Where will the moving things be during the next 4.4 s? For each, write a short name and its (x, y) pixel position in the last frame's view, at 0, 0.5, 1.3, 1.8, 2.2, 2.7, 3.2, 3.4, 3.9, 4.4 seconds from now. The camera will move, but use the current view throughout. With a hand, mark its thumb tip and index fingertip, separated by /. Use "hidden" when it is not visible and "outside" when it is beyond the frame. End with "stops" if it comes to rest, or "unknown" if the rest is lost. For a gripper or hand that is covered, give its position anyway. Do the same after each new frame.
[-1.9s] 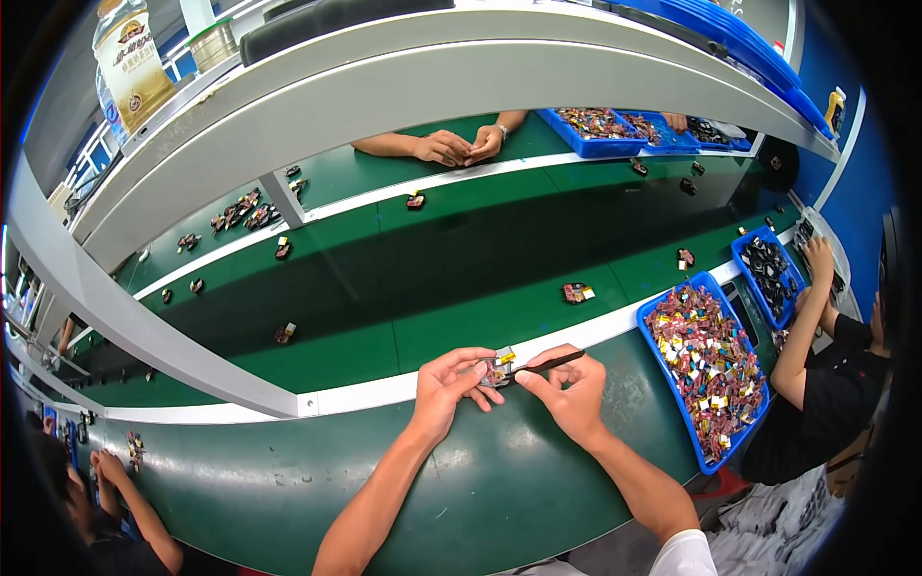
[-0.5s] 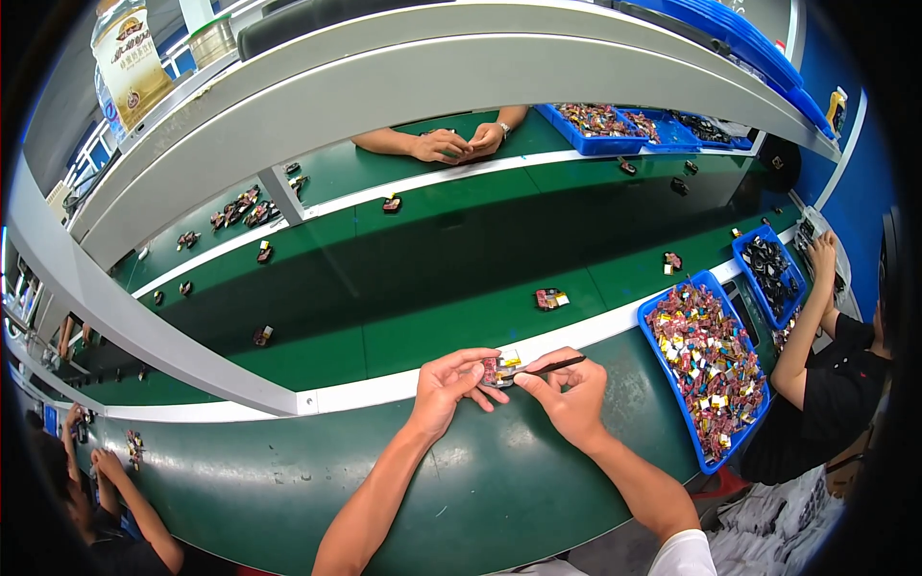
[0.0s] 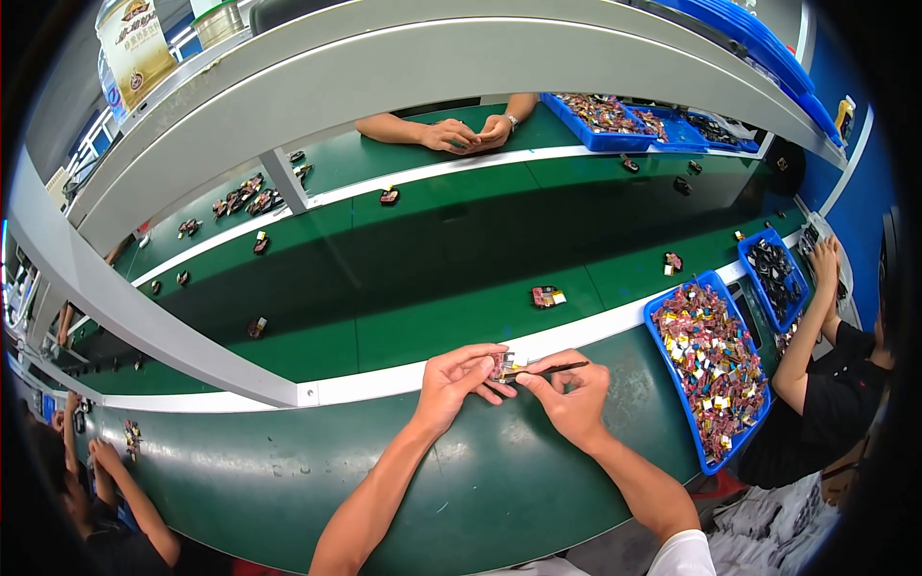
black tweezers: (550, 370) (552, 367) (550, 364) (543, 382) (536, 389) (535, 390) (536, 379) (539, 373) (537, 376) (551, 354)
small black electronic module with battery: (504, 367) (506, 365) (508, 360) (510, 366) (511, 365) (509, 366) (485, 345) (399, 299) (360, 314) (360, 314)
small black electronic module with battery: (547, 297) (547, 297) (547, 297) (547, 297) (547, 297) (547, 297) (547, 297) (547, 297) (465, 321) (495, 350)
left hand: (490, 360)/(506, 349) (491, 356)/(505, 346) (495, 356)/(506, 345) (503, 358)/(509, 345) (507, 360)/(508, 348) (503, 356)/(507, 351) (470, 335)/(471, 332) (391, 296)/(386, 293) (452, 307)/(444, 310) (477, 337)/(476, 344)
right hand: (523, 376)/(534, 370) (528, 372)/(537, 368) (528, 373)/(537, 364) (524, 380)/(529, 378) (525, 382)/(522, 386) (522, 382)/(522, 386) (523, 375)/(527, 376) (525, 369)/(532, 368) (521, 374)/(527, 372) (531, 363)/(541, 353)

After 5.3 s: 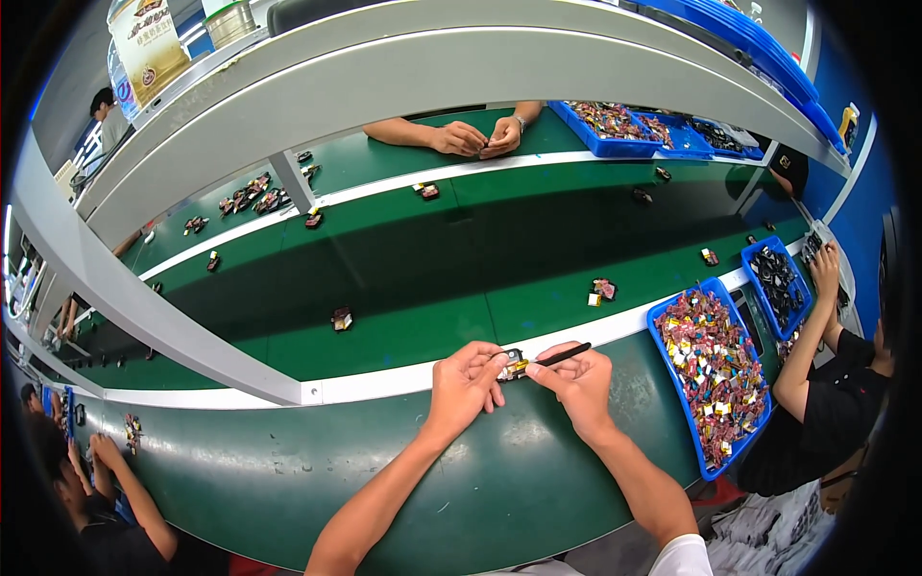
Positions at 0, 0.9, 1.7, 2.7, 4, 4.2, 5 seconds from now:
black tweezers: (556, 359) (556, 358) (558, 364) (557, 369) (547, 383) (550, 381) (554, 378)
right hand: (532, 368)/(540, 358) (533, 369)/(541, 359) (533, 371)/(542, 364) (533, 373)/(541, 366) (528, 381)/(537, 380) stops

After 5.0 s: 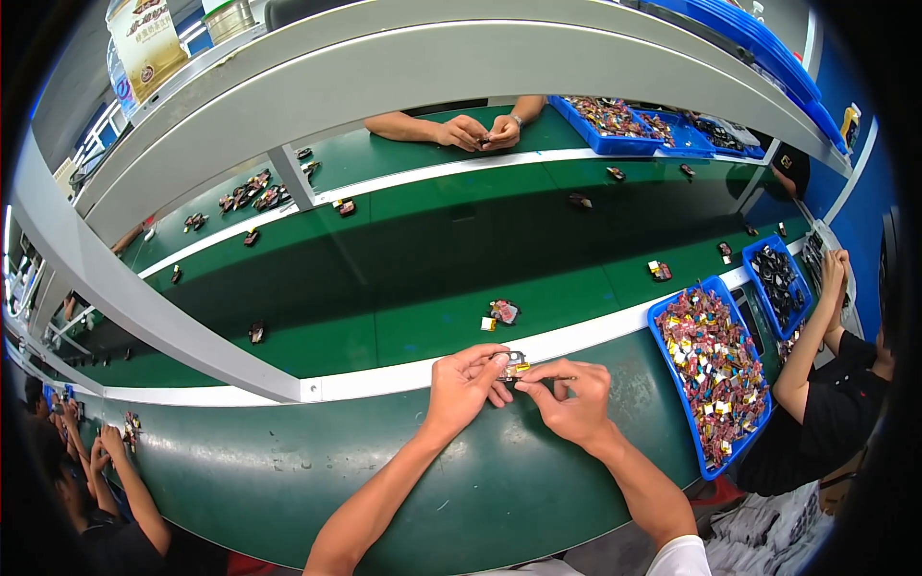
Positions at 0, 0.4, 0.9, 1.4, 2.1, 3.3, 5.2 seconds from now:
black tweezers: (546, 379) (547, 382) (546, 384) (537, 391) (542, 377) (543, 378) (561, 361)
small black electronic module with battery: (513, 367) (516, 362) (519, 368) (516, 372) (375, 287) (307, 335) (307, 335)
small black electronic module with battery: (501, 312) (501, 312) (501, 312) (501, 312) (501, 312) (429, 331) (486, 339)
left hand: (505, 357)/(510, 351) (501, 353)/(507, 349) (508, 359)/(511, 353) (507, 362)/(509, 358) (388, 295)/(386, 290) (419, 321)/(410, 329) (465, 329)/(459, 333)
right hand: (525, 381)/(532, 379) (525, 380)/(532, 378) (526, 382)/(533, 382) (527, 387)/(525, 389) (527, 378)/(536, 373) (526, 382)/(532, 376) (542, 370)/(549, 359)

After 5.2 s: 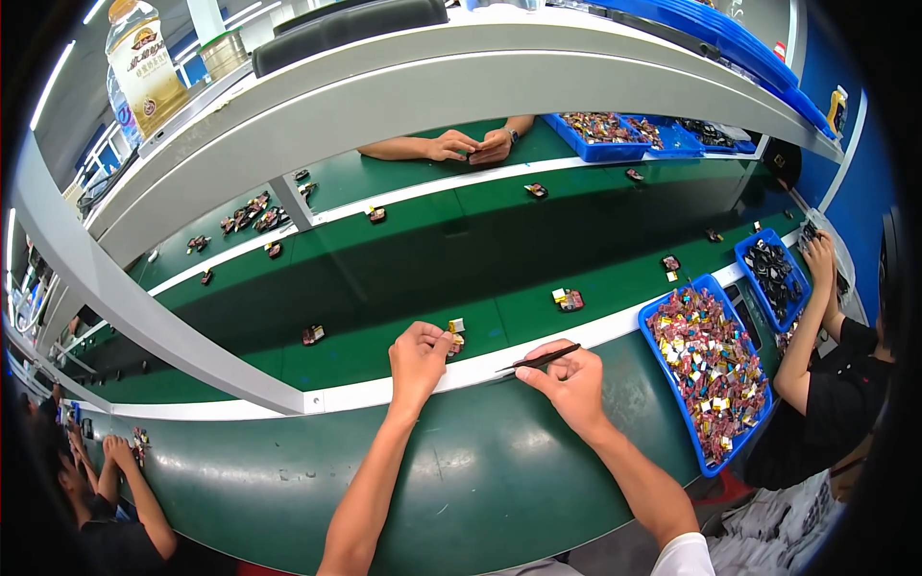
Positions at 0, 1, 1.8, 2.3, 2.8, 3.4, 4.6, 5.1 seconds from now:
black tweezers: (540, 360) (552, 356) (562, 360) (563, 366) (562, 366) (566, 360) (558, 381) (557, 381)
small black electronic module with battery: (452, 340) (502, 363) (519, 361) (522, 362) (525, 361) (533, 356) stops
left hand: (449, 335)/(445, 339) (500, 356)/(498, 359) (501, 355)/(512, 350) (501, 355)/(515, 352) (504, 356)/(519, 353) (514, 357)/(521, 349) (520, 361)/(521, 352) (521, 364)/(518, 354)
right hand: (522, 370)/(529, 359) (531, 368)/(539, 358) (537, 370)/(546, 361) (536, 373)/(544, 366) (537, 375)/(544, 369) (542, 369)/(551, 361) (539, 379)/(545, 381) (540, 380)/(545, 382)

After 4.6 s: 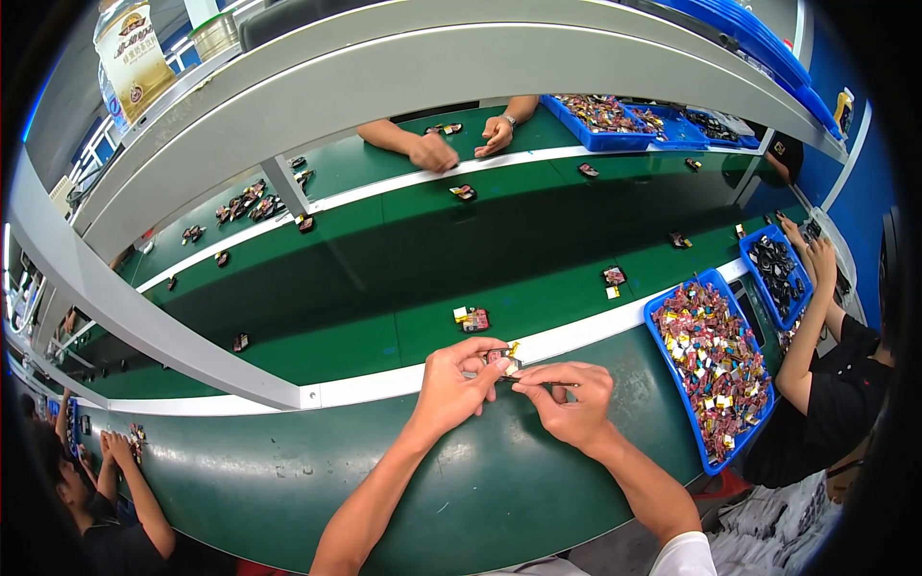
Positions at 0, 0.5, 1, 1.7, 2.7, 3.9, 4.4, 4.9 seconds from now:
black tweezers: (545, 383) (544, 383) (543, 371) (546, 369) (541, 372) (559, 360) (564, 357) (566, 355)
small black electronic module with battery: (504, 361) (505, 362) (454, 345) (333, 335) stops
small black electronic module with battery: (473, 320) (473, 320) (473, 320) (473, 320) (411, 345) (520, 368) (528, 366) (531, 364)
left hand: (505, 359)/(506, 349) (506, 362)/(504, 352) (444, 333)/(445, 325) (455, 340)/(409, 325) (404, 328)/(396, 329) (505, 356)/(500, 359) (511, 358)/(504, 355) (514, 358)/(515, 351)
right hand: (525, 380)/(531, 382) (525, 381)/(530, 383) (523, 375)/(530, 370) (525, 372)/(532, 361) (523, 378)/(531, 373) (534, 372)/(544, 360) (540, 370)/(546, 360) (544, 366)/(548, 360)

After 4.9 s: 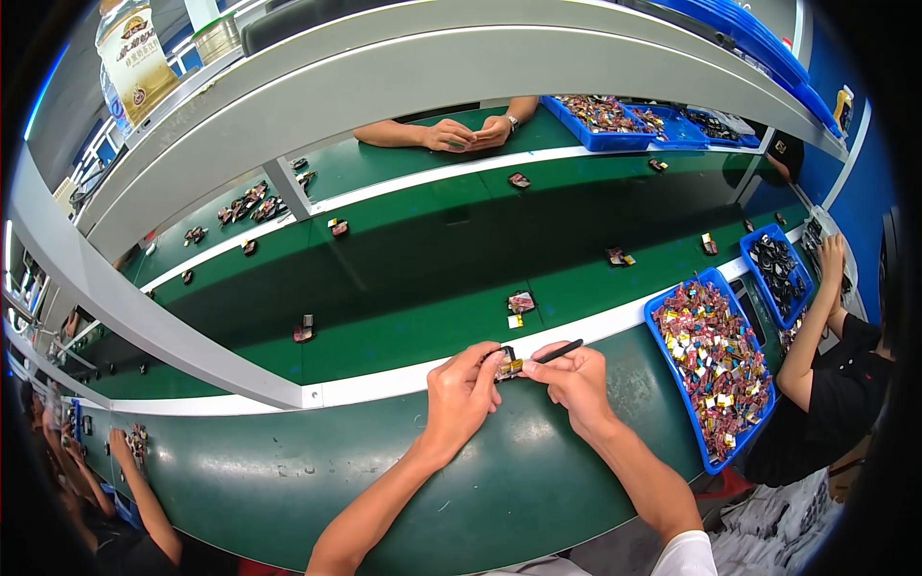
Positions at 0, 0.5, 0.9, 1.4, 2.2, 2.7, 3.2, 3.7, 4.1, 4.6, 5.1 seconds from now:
black tweezers: (552, 354) (559, 358) (560, 362) (565, 360) (554, 384) (550, 369) (552, 364) (549, 365) (547, 365) (550, 363) (564, 351)
small black electronic module with battery: (507, 363) (511, 366) (517, 364) (524, 360) (525, 361) (467, 334) (365, 318) stops
small black electronic module with battery: (520, 305) (520, 305) (520, 305) (520, 305) (520, 305) (520, 305) (520, 305) (446, 329) (432, 332) (427, 331) (463, 338)
left hand: (498, 357)/(500, 350) (498, 353)/(508, 351) (501, 356)/(509, 346) (506, 361)/(511, 346) (507, 359)/(511, 350) (443, 326)/(447, 321) (414, 312)/(408, 327) (445, 339)/(443, 345) (412, 328)/(407, 333) (422, 325)/(409, 334) (451, 330)/(446, 333)
right hand: (529, 366)/(534, 360) (531, 369)/(540, 360) (531, 370)/(539, 364) (534, 371)/(543, 363) (529, 383)/(535, 383) (528, 374)/(534, 369) (530, 368)/(537, 356) (527, 371)/(534, 361) (526, 371)/(535, 366) (532, 371)/(537, 368) (543, 362)/(552, 353)

